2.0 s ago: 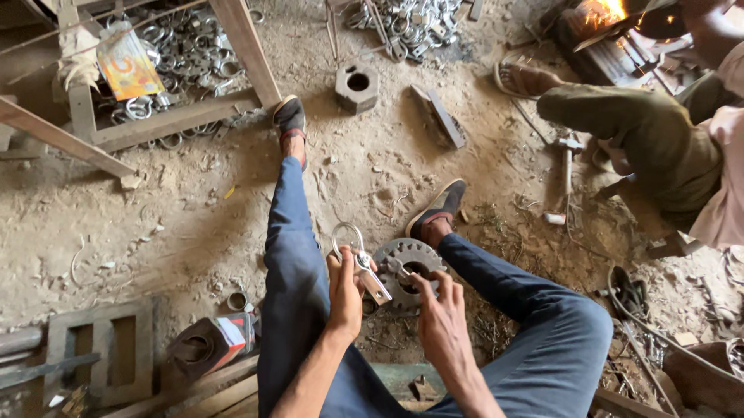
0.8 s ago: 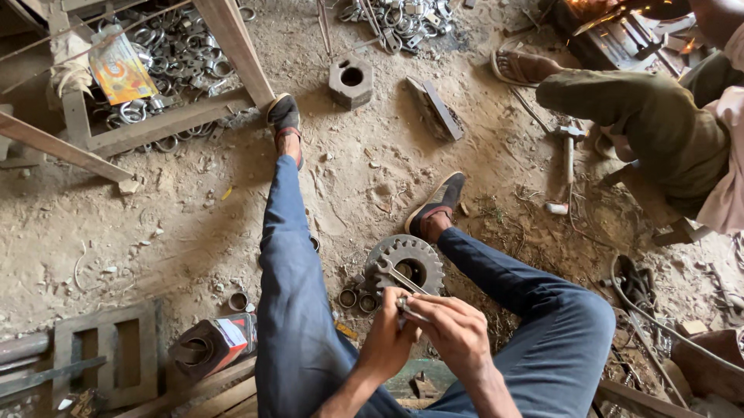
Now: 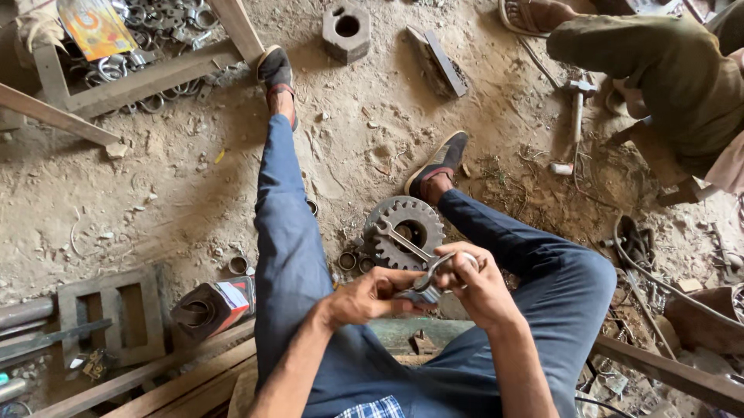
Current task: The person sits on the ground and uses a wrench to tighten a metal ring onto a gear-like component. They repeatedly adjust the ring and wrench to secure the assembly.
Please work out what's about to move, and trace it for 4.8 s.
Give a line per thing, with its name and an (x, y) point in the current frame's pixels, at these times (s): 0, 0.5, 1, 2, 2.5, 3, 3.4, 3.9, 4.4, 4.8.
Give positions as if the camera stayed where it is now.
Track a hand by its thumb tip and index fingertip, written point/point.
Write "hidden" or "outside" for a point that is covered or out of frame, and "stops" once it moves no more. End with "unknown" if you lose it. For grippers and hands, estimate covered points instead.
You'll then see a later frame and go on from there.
metal ring clamp with bolted bracket: (431, 283) (418, 276) (419, 270) (432, 279) (419, 286) (364, 254) (364, 256) (348, 251) (343, 250) (350, 255)
open-ended steel wrench: (408, 244) (408, 244) (408, 244) (408, 244) (408, 244) (408, 249) (417, 248) (393, 262) (383, 268) (389, 280)
left hand: (411, 307)/(433, 276) (426, 288)/(421, 281) (429, 285)/(422, 264) (433, 299)/(432, 281) (425, 298)/(429, 288) (353, 241)/(365, 245) (359, 233)/(374, 250) (326, 232)/(348, 237) (318, 237)/(342, 238) (325, 233)/(351, 239)
right hand: (456, 255)/(438, 252) (422, 276)/(425, 259) (434, 280)/(428, 258) (445, 252)/(431, 257) (447, 260)/(431, 246) (421, 266)/(424, 251) (433, 262)/(436, 254) (414, 277)/(397, 249) (395, 283)/(386, 262) (387, 289)/(382, 269)

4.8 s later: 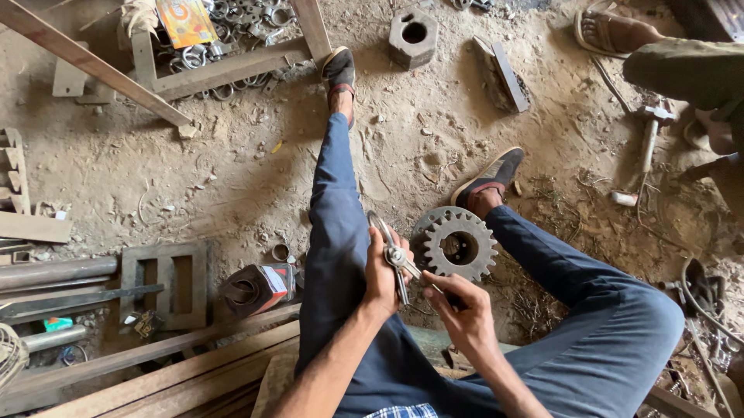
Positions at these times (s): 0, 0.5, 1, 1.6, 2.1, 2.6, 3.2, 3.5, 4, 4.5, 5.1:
metal ring clamp with bolted bracket: (392, 254) (394, 258) (407, 276) (386, 251) (399, 263) (388, 257) (456, 279) (455, 278) (479, 288) (452, 280) (457, 292)
open-ended steel wrench: (430, 283) (429, 281) (441, 293) (415, 274) (432, 280) (447, 270) (502, 264) (496, 288) (526, 261) (470, 310) (513, 273)
left hand: (370, 229)/(395, 238) (382, 226)/(397, 249) (404, 241)/(407, 269) (359, 232)/(393, 248) (397, 230)/(404, 259) (386, 231)/(391, 258) (452, 304)/(456, 275) (461, 293)/(462, 278) (457, 301)/(468, 287) (439, 279)/(446, 285) (437, 299)/(448, 302)
right hand: (427, 292)/(424, 272) (428, 298)/(422, 270) (444, 303)/(433, 282) (421, 286)/(413, 268) (436, 292)/(425, 269) (445, 279)/(442, 270) (477, 267)/(476, 255) (471, 298)/(479, 284) (509, 263)/(500, 253) (461, 297)/(465, 274) (503, 269)/(494, 268)

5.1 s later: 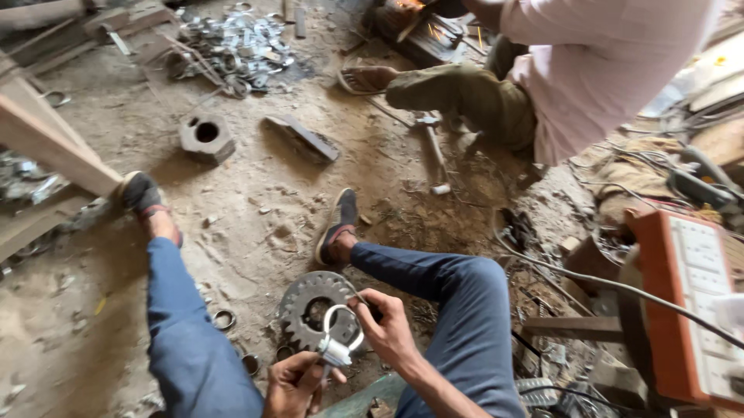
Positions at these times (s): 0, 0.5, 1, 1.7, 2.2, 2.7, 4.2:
metal ring clamp with bolted bracket: (335, 346) (327, 356) (333, 358) (308, 344) (330, 333) (275, 311) (275, 308)
open-ended steel wrench: (364, 302) (335, 320) (330, 320) (336, 351) (367, 309) (327, 308) (308, 319)
left hand: (320, 365)/(333, 361) (314, 364)/(328, 355) (325, 373)/(333, 360) (313, 343)/(308, 350) (322, 335)/(331, 343) (287, 326)/(292, 314) (293, 323)/(294, 313)
right hand: (355, 303)/(349, 307) (330, 330)/(324, 353) (330, 328)/(321, 345) (323, 362)/(317, 329) (351, 303)/(346, 293) (339, 321)/(327, 292) (325, 334)/(310, 329)

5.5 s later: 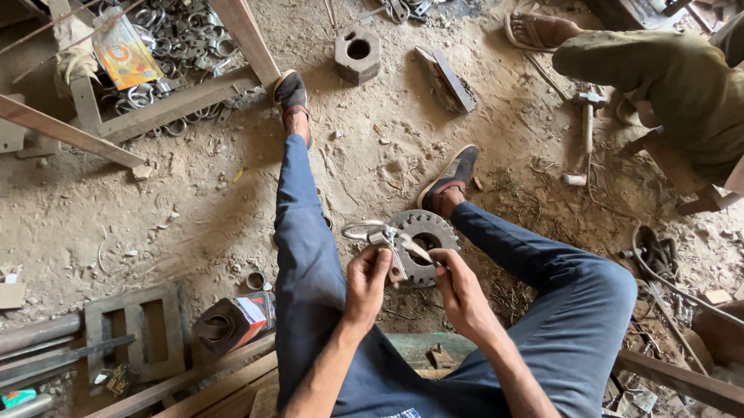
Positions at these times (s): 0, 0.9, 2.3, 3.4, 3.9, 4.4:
metal ring clamp with bolted bracket: (380, 238) (394, 248) (405, 256) (413, 259) (419, 283) (438, 333)
open-ended steel wrench: (423, 254) (483, 235) (475, 237) (461, 257) (475, 255) (463, 290)
left hand: (389, 253)/(399, 258) (390, 260)/(393, 253) (401, 255)/(401, 259) (403, 265)/(402, 258) (405, 271)/(406, 270) (422, 347)/(444, 318)
right hand: (439, 269)/(432, 259) (478, 247)/(470, 240) (466, 248)/(459, 245) (434, 267)/(452, 271) (442, 271)/(453, 269) (442, 290)/(450, 283)

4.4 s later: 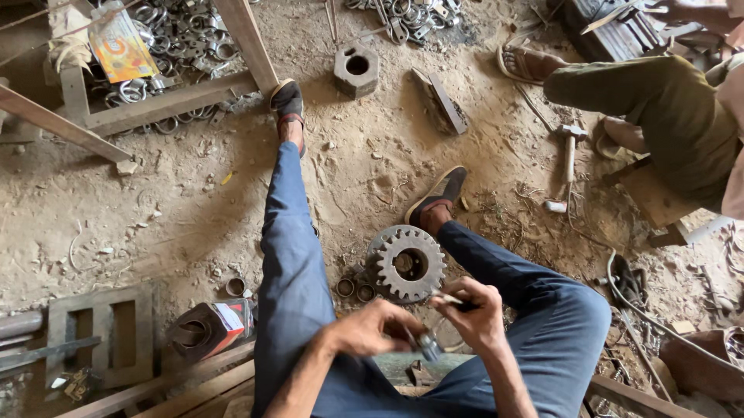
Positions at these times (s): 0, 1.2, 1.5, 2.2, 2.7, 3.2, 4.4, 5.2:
metal ring clamp with bolted bracket: (428, 343) (378, 257) (377, 256) (376, 275) (376, 277) (358, 265) (364, 260) (369, 258)
open-ended steel wrench: (455, 301) (414, 272) (405, 277) (413, 289) (417, 288) (388, 285) (385, 294) (405, 276)
left hand: (411, 355)/(434, 328) (360, 252)/(378, 251) (360, 254)/(362, 235) (376, 260)/(388, 275) (377, 261)/(390, 278) (340, 256)/(360, 259) (351, 257)/(356, 259) (355, 250)/(352, 247)
right hand: (433, 300)/(441, 293) (424, 283)/(414, 262) (413, 287)/(407, 267) (417, 304)/(404, 282) (424, 299)/(412, 283) (397, 296)/(396, 273) (395, 309)/(385, 326) (415, 294)/(406, 266)

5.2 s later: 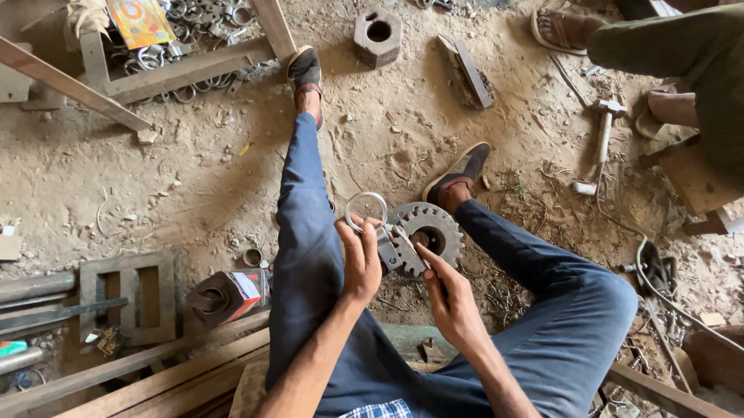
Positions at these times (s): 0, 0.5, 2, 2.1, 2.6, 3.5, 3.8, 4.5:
metal ring clamp with bolted bracket: (381, 235) (379, 236) (384, 270) (387, 278) (356, 261) (384, 268) (374, 268) (364, 268)
open-ended steel wrench: (417, 254) (408, 261) (408, 301) (403, 305) (389, 287) (410, 294) (407, 285) (402, 292)
left hand: (367, 227)/(364, 223) (361, 227)/(363, 220) (381, 237)/(382, 272) (388, 245)/(385, 279) (318, 225)/(352, 248) (375, 231)/(379, 259) (362, 226)/(373, 254) (355, 225)/(370, 257)
right hand: (426, 273)/(419, 245) (414, 278)/(407, 250) (409, 309)/(386, 286) (411, 316)/(387, 295) (400, 297)/(382, 273) (419, 303)/(397, 285) (418, 296)/(399, 281) (414, 298)/(395, 288)

